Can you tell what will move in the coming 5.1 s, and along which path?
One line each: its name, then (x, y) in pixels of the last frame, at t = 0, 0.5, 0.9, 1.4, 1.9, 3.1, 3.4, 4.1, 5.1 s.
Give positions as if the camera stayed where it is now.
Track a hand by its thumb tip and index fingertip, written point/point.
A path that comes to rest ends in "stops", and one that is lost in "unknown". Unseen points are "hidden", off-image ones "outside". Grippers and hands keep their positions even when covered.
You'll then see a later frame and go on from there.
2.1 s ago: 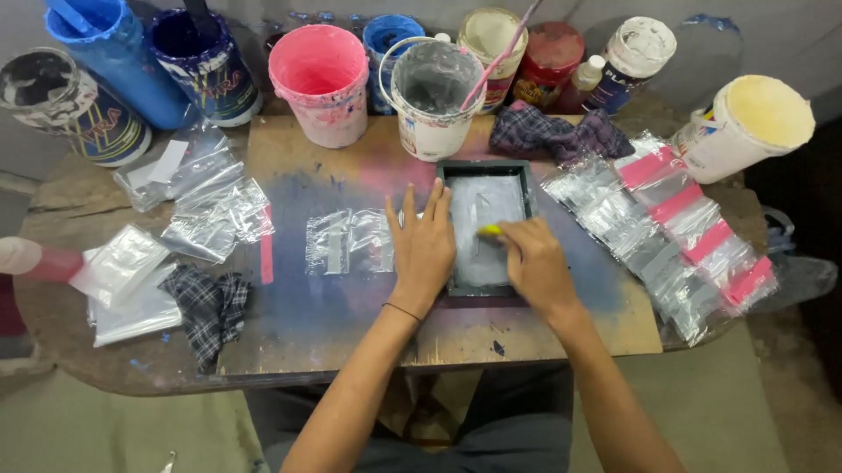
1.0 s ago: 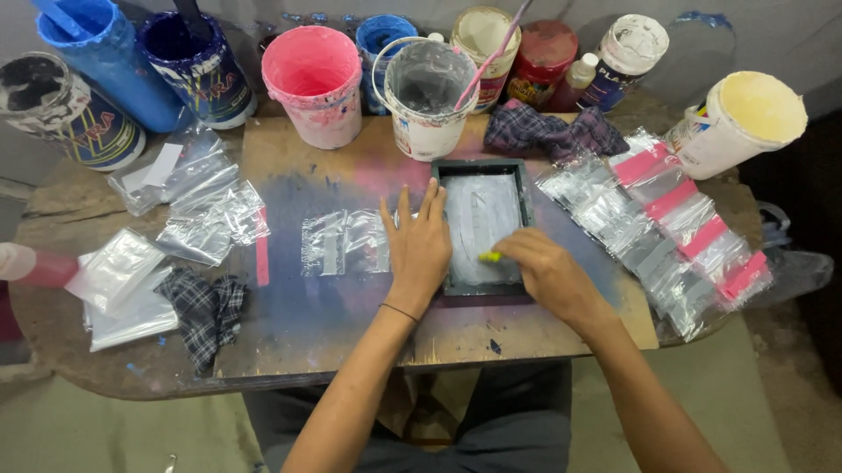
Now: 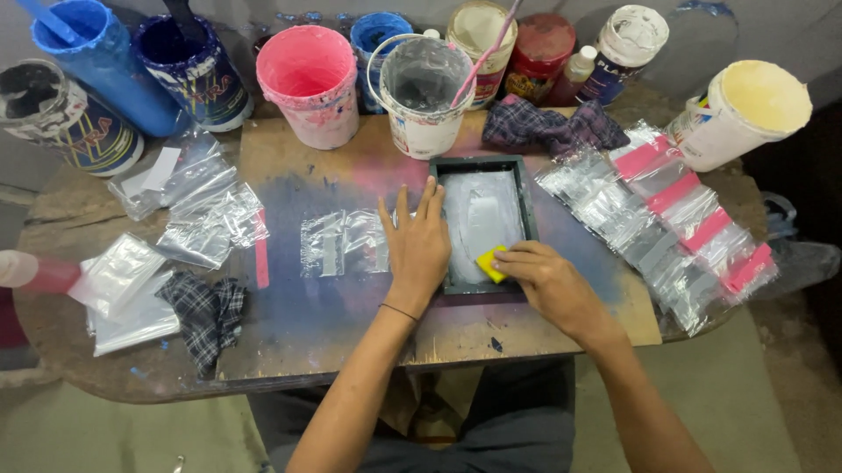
small yellow squeegee: (492, 264) (490, 183) (477, 224) (495, 237) (477, 220) (478, 231) (484, 267) (476, 221) (479, 201)
right hand: (513, 273)/(492, 266) (500, 190)/(487, 181) (500, 226)/(479, 226) (507, 238)/(495, 236) (489, 229)/(478, 222) (501, 234)/(481, 234) (505, 265)/(487, 263) (491, 230)/(478, 221) (502, 204)/(482, 202)

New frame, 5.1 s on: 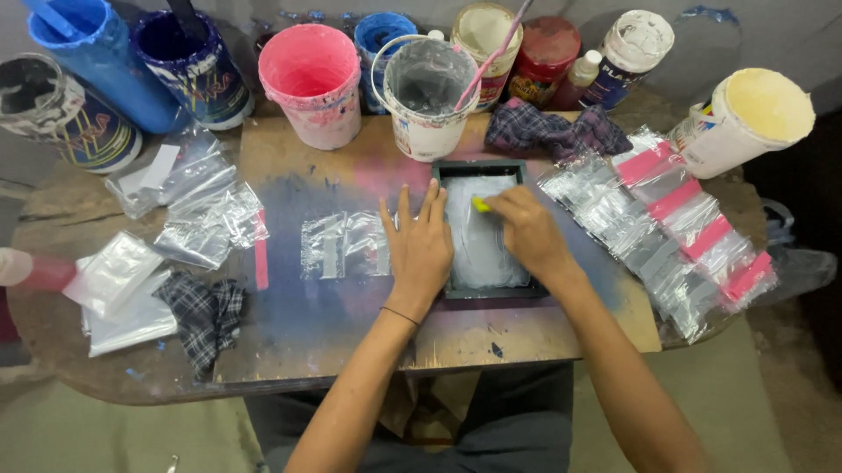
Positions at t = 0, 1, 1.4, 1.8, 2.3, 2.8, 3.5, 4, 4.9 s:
small yellow squeegee: (482, 205) (481, 206) (487, 253) (502, 250) (480, 209) (494, 262) (483, 235) (502, 271) (479, 236)
right hand: (505, 209)/(485, 206) (490, 209)/(481, 205) (510, 261)/(488, 253) (524, 254)/(501, 245) (501, 213)/(483, 213) (512, 265)/(494, 260) (500, 242)/(483, 233) (526, 274)/(504, 267) (497, 250)/(483, 237)

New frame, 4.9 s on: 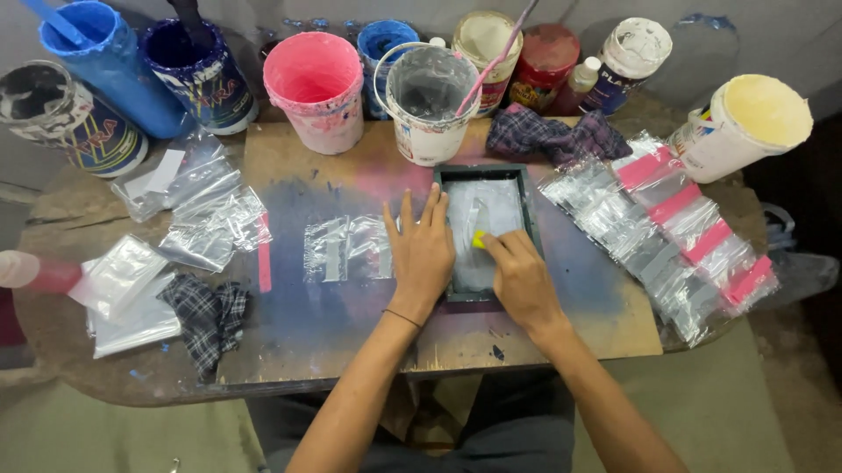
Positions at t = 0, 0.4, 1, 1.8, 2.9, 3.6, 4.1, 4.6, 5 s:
small yellow squeegee: (480, 239) (486, 262) (468, 229) (489, 194) (488, 203) (494, 267) (489, 194) (480, 256) (496, 242)
right hand: (498, 252)/(483, 240) (500, 267)/(487, 259) (488, 232)/(470, 228) (497, 193)/(490, 191) (495, 204)/(487, 201) (514, 272)/(494, 264) (502, 197)/(493, 192) (505, 259)/(484, 258) (512, 245)/(497, 240)

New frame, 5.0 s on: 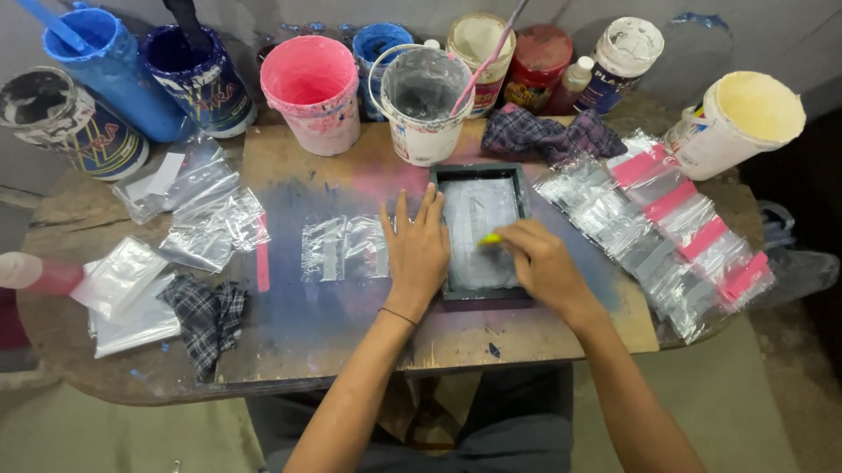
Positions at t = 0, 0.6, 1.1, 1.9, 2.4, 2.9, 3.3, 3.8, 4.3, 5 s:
small yellow squeegee: (491, 239) (479, 241) (488, 237) (481, 275) (481, 188) stops
left hand: (436, 224)/(439, 197) (436, 222)/(439, 196) (435, 224)/(440, 198) (434, 222)/(438, 196) (435, 223)/(440, 197) (430, 219)/(439, 192) (397, 230)/(400, 210) (413, 237)/(417, 216) stops
right hand: (506, 242)/(491, 237) (496, 243)/(480, 240) (506, 239)/(490, 235) (503, 276)/(484, 274) (483, 184)/(476, 180) (527, 191)/(526, 173) (523, 201)/(532, 184) (518, 208)/(528, 191) stops

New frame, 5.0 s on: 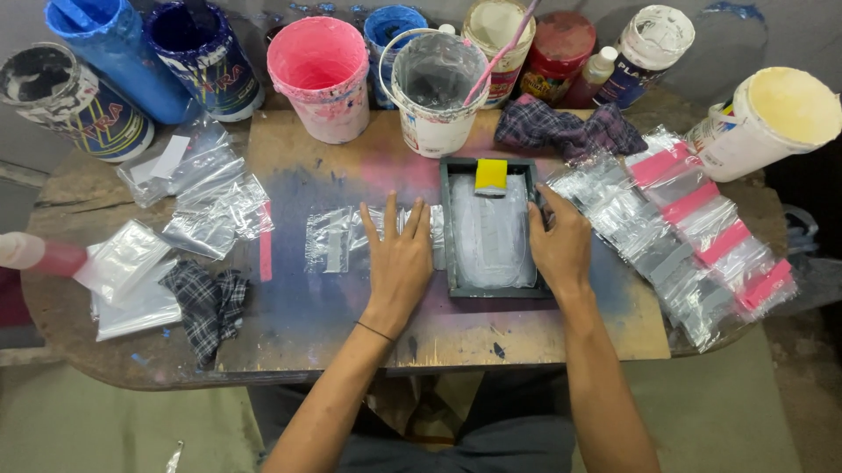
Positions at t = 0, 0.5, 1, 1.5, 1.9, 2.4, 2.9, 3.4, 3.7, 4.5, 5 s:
dark screen printing frame: (493, 227) (494, 227) (496, 225) (496, 224) (496, 225) (505, 220) (522, 252) (479, 316) (459, 333) stops
clear plastic bag strip with grey stripes: (413, 236) (413, 236) (413, 236) (413, 236) (413, 236) (413, 236) (413, 236) (413, 236) (413, 236) (393, 225) (398, 229)
left hand: (421, 231)/(426, 207) (421, 232)/(427, 207) (419, 231)/(426, 207) (420, 230)/(425, 207) (418, 231)/(425, 207) (420, 232)/(427, 207) (420, 215)/(427, 193) (370, 189)/(378, 180) (305, 215)/(303, 194) (309, 218)/(311, 202) (307, 214)/(312, 204)
right hand: (531, 206)/(537, 186) (533, 205)/(538, 185) (534, 205)/(540, 185) (536, 206)/(539, 187) (536, 206)/(539, 187) (544, 205)/(548, 187) (550, 212)/(558, 179) (475, 261)/(472, 239) (436, 283)/(424, 272) (508, 200)/(506, 187) (512, 201)/(514, 193)

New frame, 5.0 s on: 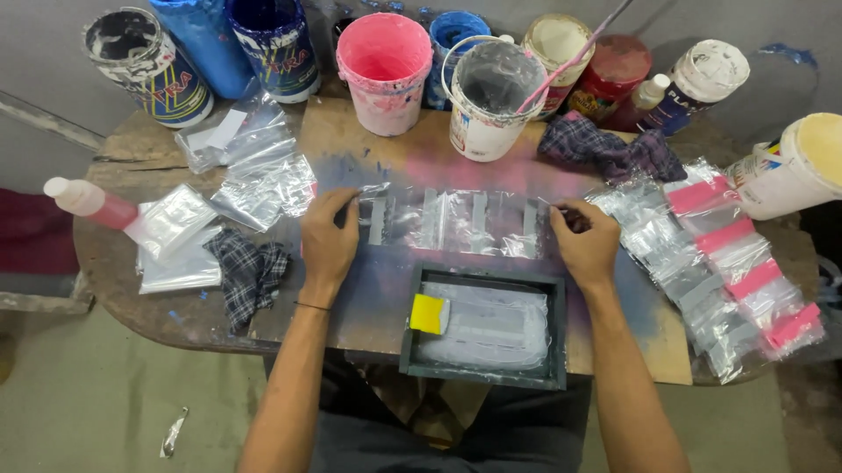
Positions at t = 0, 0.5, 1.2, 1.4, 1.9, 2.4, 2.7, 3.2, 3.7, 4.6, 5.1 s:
clear plastic bag strip with grey stripes: (450, 221) (482, 210) (742, 276) (747, 282) (742, 286) (730, 280) (757, 354) stops
black and white plaid rag: (249, 272) (249, 272) (249, 272) (249, 272) (249, 272) (249, 272) (249, 272) (249, 272) (345, 221) (465, 215) (411, 233)
left hand: (355, 198)/(362, 189) (372, 202)/(379, 193) (629, 192)/(657, 186) (641, 190)/(670, 185) (653, 193)/(671, 189) (640, 191)/(656, 188) (631, 180)/(644, 179) (519, 196)/(536, 184) (326, 225)/(324, 217) (338, 238)/(349, 232) (332, 236)/(342, 230)
right hand: (551, 212)/(553, 204) (584, 199)/(583, 191) (793, 348)/(798, 341) (797, 357)/(803, 351) (780, 361)/(785, 355) (776, 365)/(785, 357) (782, 372)/(801, 365) (617, 289)/(612, 274) (380, 226)/(363, 210) (468, 223)/(462, 202) (422, 248)/(415, 218)

